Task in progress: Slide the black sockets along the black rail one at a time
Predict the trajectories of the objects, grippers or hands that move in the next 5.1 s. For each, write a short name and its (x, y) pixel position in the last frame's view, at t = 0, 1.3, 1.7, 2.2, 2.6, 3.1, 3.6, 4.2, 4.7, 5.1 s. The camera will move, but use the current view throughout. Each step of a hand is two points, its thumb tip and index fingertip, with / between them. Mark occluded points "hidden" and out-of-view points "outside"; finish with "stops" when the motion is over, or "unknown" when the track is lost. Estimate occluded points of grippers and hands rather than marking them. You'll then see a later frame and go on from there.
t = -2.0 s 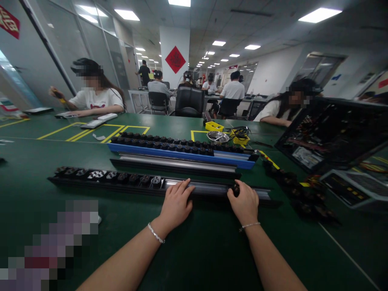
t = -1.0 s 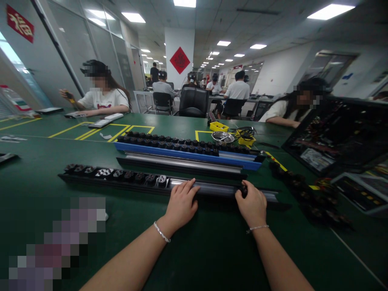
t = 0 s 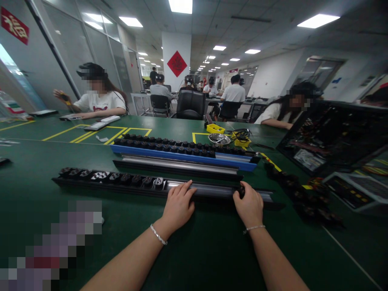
black socket module: (241, 192) (247, 191) (247, 192) (248, 191) (249, 192) (251, 192) (252, 192) (255, 193) (255, 193) (258, 193)
right hand: (238, 192)/(241, 183) (244, 192)/(246, 183) (245, 192)/(247, 183) (245, 192)/(247, 183) (247, 192)/(249, 183) (249, 193)/(251, 184) (249, 193)/(252, 185) (250, 193)/(254, 185) (252, 193)/(255, 185) (254, 193)/(257, 186)

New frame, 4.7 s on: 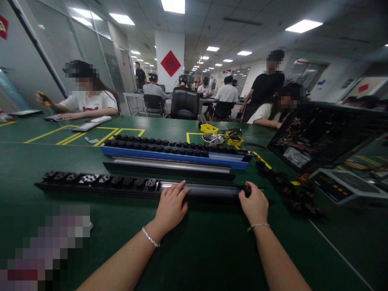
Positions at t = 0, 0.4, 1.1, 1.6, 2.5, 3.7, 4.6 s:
black socket module: (247, 191) (250, 191) (252, 191) (255, 191) (261, 192) (267, 193) (272, 194)
right hand: (244, 191)/(247, 183) (246, 191)/(249, 184) (248, 191)/(251, 184) (251, 191)/(254, 185) (256, 192)/(260, 185) (261, 192)/(267, 186) (265, 192)/(272, 188)

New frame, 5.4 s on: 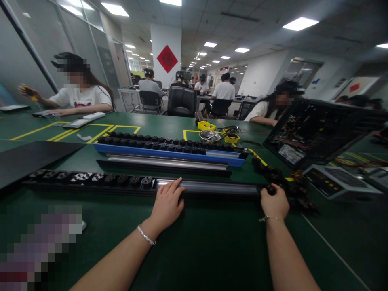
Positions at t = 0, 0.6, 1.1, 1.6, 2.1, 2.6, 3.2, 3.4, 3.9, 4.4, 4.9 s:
black socket module: (272, 190) (295, 195) (304, 204) (314, 214) (326, 227) stops
black socket module: (146, 181) (146, 181) (146, 181) hidden hidden hidden hidden hidden (156, 181) stops
left hand: (181, 199)/(186, 190) (181, 199)/(186, 189) (181, 199)/(187, 188) (164, 184)/(165, 175) (155, 184)/(160, 176) (154, 183)/(160, 177) (158, 184)/(164, 177) (158, 183)/(163, 176) (160, 184)/(153, 172) (160, 193)/(152, 177) (159, 193)/(152, 177)
right hand: (264, 189)/(271, 185) (287, 194)/(299, 190) unknown

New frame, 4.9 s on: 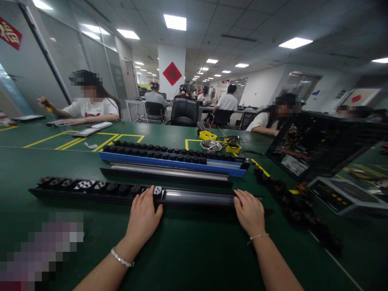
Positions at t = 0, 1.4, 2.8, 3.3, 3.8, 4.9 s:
black socket module: (158, 191) (162, 191) (166, 191) (167, 192) (168, 188) (170, 187)
left hand: (159, 203)/(153, 187) (159, 204)/(156, 190) (160, 205)/(161, 193) (159, 205)/(161, 193) (163, 204)/(164, 190) (166, 203)/(167, 188)
right hand: (236, 197)/(234, 191) (236, 197)/(234, 191) (235, 198)/(233, 191) (233, 199)/(232, 192) (218, 203)/(219, 200) (220, 203)/(220, 188)

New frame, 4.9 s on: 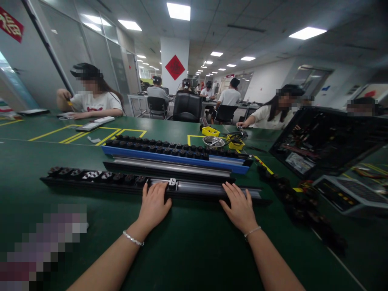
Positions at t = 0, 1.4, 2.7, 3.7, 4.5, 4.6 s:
black socket module: (172, 183) (176, 183) (182, 184) (183, 184) stops
left hand: (168, 197)/(169, 183) (173, 194)/(172, 183) (174, 196)/(177, 183) (177, 198)/(179, 186) stops

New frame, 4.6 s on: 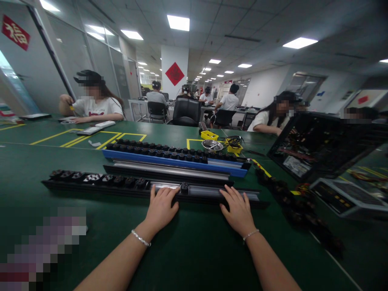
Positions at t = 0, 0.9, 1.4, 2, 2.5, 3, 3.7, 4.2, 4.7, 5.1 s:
black socket module: (185, 187) (185, 187) (185, 187) (184, 187) (184, 187) (185, 187) (189, 187) (190, 187) (190, 188) (193, 189)

